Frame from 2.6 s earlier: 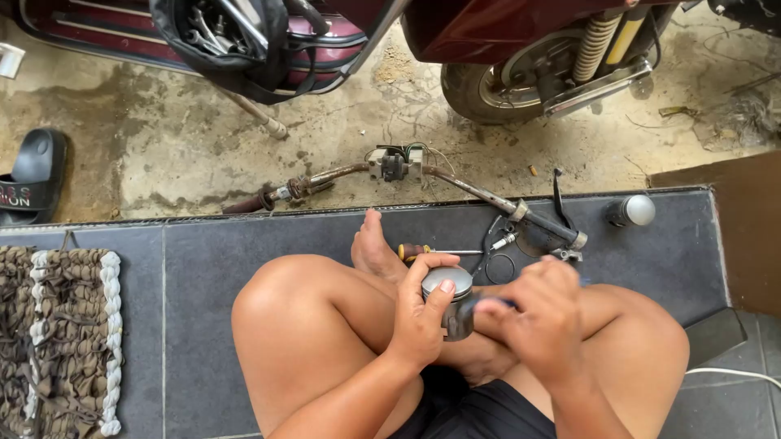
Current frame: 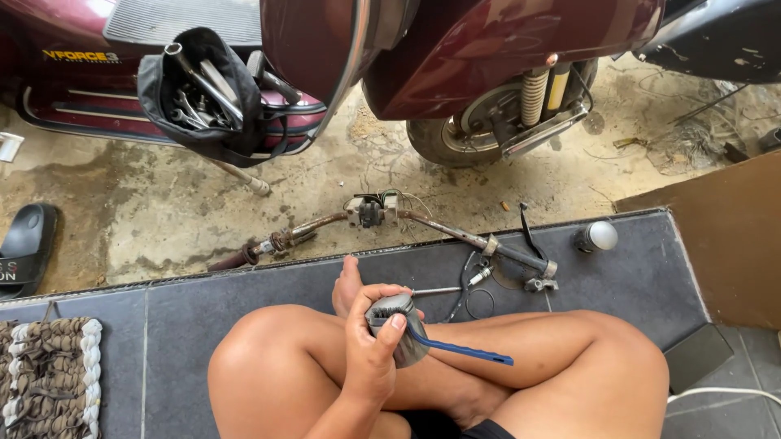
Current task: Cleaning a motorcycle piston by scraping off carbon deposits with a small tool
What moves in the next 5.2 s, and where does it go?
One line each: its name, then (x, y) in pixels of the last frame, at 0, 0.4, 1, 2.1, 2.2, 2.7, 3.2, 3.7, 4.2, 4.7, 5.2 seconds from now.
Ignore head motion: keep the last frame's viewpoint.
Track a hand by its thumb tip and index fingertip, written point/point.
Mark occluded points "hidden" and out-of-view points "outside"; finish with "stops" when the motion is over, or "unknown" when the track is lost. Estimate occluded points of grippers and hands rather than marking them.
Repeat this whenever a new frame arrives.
silver metal piston: (398, 329) (398, 332) (403, 340) (398, 345) (399, 350) (407, 358) (406, 363) (406, 348) (410, 350) stops
small blue brush: (445, 346) (444, 345) (470, 354) (479, 349) (468, 368) (474, 374) (480, 368) (485, 342) (485, 344) (471, 354) (465, 367)
left hand: (401, 315)/(399, 294) (407, 318)/(399, 296) (387, 322)/(407, 299) (385, 332)/(407, 304) (384, 335)/(408, 306) (385, 336)/(420, 312) (385, 337)/(423, 313) (398, 326)/(416, 302) (403, 330)/(422, 309) (404, 335)/(423, 312) (404, 338)/(426, 313)

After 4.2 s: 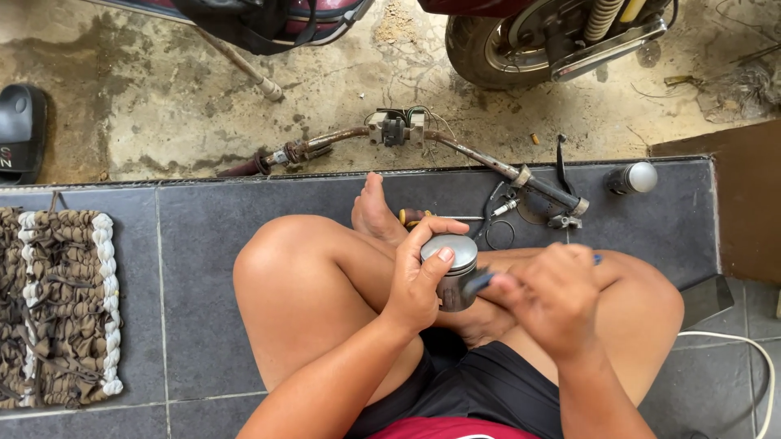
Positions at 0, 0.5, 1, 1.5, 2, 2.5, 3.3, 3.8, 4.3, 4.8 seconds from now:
small blue brush: (530, 272) (512, 280) (503, 292) (513, 285) (522, 274) (533, 270) (534, 264) (514, 286) (513, 291) (524, 279)
left hand: (448, 250)/(464, 232) (448, 255)/(464, 234) (448, 258)/(468, 236) (448, 259)/(470, 239) (446, 256)/(465, 238) (463, 254)/(457, 210) (469, 256)/(469, 234) (464, 252)/(467, 234) stops
right hand: (487, 286)/(506, 295) (478, 290)/(493, 290) (476, 296)/(490, 300) (484, 295)/(497, 296) (495, 286)/(507, 291) (493, 285)/(509, 291) (490, 279)/(510, 282) (481, 296)/(500, 299) (480, 299)/(500, 300) (492, 287)/(507, 289)

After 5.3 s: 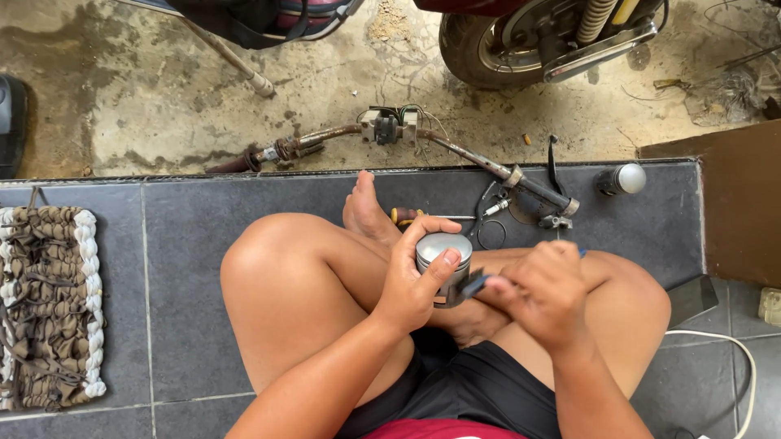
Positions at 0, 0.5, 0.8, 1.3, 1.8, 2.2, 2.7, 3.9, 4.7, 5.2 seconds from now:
silver metal piston: (444, 268) (443, 269) (446, 275) (446, 273) (447, 275) (447, 281) (447, 284) (451, 289) (459, 319) (453, 325)
small blue brush: (521, 271) (499, 297) (517, 280) (529, 267) (513, 292) (515, 293) (529, 283) (526, 285) (516, 332) (511, 336)
left hand: (455, 254)/(457, 233) (454, 254)/(456, 236) (456, 259)/(458, 240) (455, 257)/(459, 239) (451, 258)/(460, 238) (442, 257)/(461, 238) (435, 249)/(461, 234) (445, 253)/(472, 241) (467, 273)/(493, 269) (461, 282)/(496, 275)
right hand: (483, 285)/(498, 288) (469, 307)/(488, 307) (490, 285)/(503, 290) (490, 283)/(508, 292) (478, 299)/(497, 306) (485, 298)/(502, 306) (490, 296)/(507, 305) (498, 299)/(513, 310) (507, 342)/(506, 340) (498, 354)/(502, 349)

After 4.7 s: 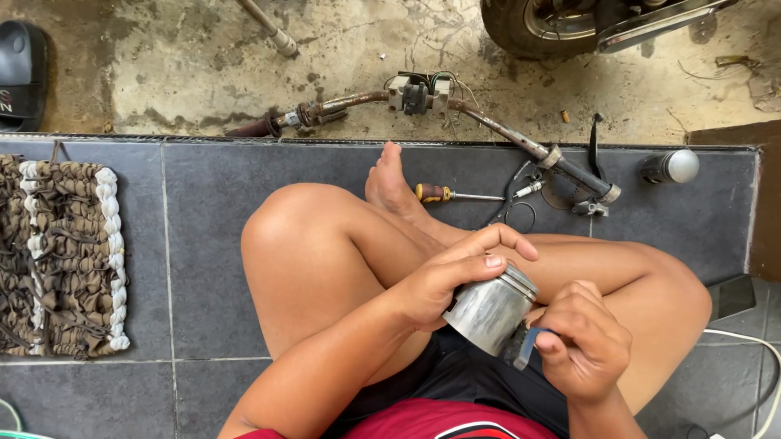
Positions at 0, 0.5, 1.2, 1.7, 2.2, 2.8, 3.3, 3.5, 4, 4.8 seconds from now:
silver metal piston: (491, 309) (485, 316) (484, 317) (487, 302) (492, 294) (491, 293) (487, 286) (489, 287) (490, 277) (492, 273)
small blue brush: (552, 327) (545, 331) (544, 331) (545, 328) (580, 296) (542, 341) (540, 339) (549, 328) (559, 302) (573, 296)
left hand: (505, 261)/(531, 257) (499, 271)/(537, 265) (498, 277)/(539, 267) (495, 271)/(529, 247) (507, 282)/(525, 244) (503, 279)/(521, 237) (496, 272)/(515, 231) (498, 276)/(517, 233) (501, 264)/(509, 213) (525, 274)/(521, 237)
right hand: (543, 338)/(537, 333) (532, 350)/(532, 342) (531, 349)/(530, 341) (534, 336)/(531, 327) (542, 309)/(560, 314) (511, 355)/(521, 315) (510, 351)/(515, 307) (525, 339)/(524, 314) (522, 305)/(535, 309) (523, 299)/(551, 315)

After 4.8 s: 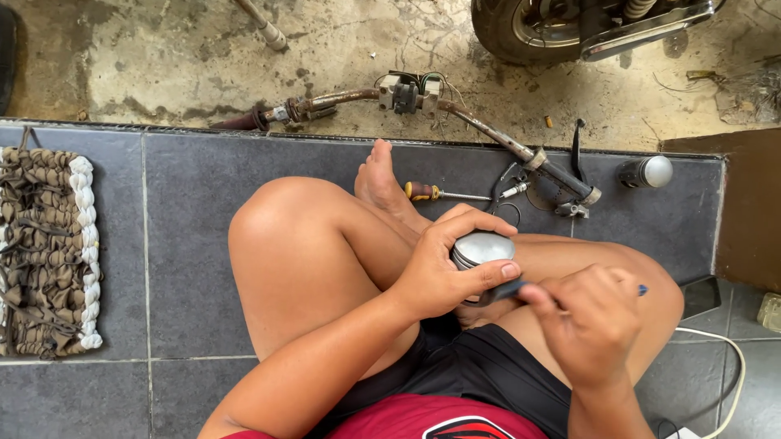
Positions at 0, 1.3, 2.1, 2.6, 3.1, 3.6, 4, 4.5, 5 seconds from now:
small blue brush: (560, 290) (534, 295) (560, 272) (557, 278) (536, 292) (548, 274) (527, 288) (519, 288) (539, 280)
left hand: (515, 268)/(511, 232) (512, 272)/(508, 228) (501, 252)/(503, 222) (511, 271)/(504, 216) (494, 262)/(484, 209) (484, 254)/(486, 204) (474, 246)/(483, 201) (475, 248)/(485, 205) (473, 249)/(488, 208)
right hand: (512, 294)/(539, 309) (510, 296)/(527, 307) (526, 272)/(535, 286) (522, 279)/(530, 293) (509, 288)/(519, 299) (522, 271)/(526, 285) (497, 290)/(506, 296) (491, 291)/(502, 296) (503, 283)/(516, 289)

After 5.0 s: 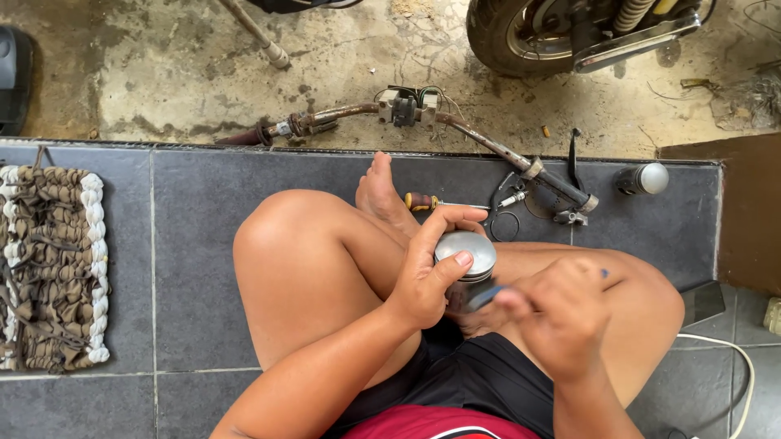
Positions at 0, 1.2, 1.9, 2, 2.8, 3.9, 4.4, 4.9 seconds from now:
silver metal piston: (466, 270) (463, 276) (463, 283) (463, 283) (468, 292) (472, 273) stops
small blue brush: (535, 287) (526, 301) (536, 297) (547, 284) (553, 292) (558, 281) (531, 293) (525, 296)
left hand: (468, 256)/(484, 217) (459, 248)/(485, 224) (456, 240)/(498, 225) (457, 241)/(499, 226) (470, 248)/(510, 235) (480, 242)/(484, 206) (493, 248)/(483, 213) (500, 254)/(491, 229)
right hand: (500, 289)/(513, 295) (494, 303)/(517, 311) (506, 307)/(517, 306) (508, 304)/(523, 305) (508, 323)/(522, 312) (509, 295)/(531, 298) (496, 298)/(511, 298) (489, 299)/(512, 301)

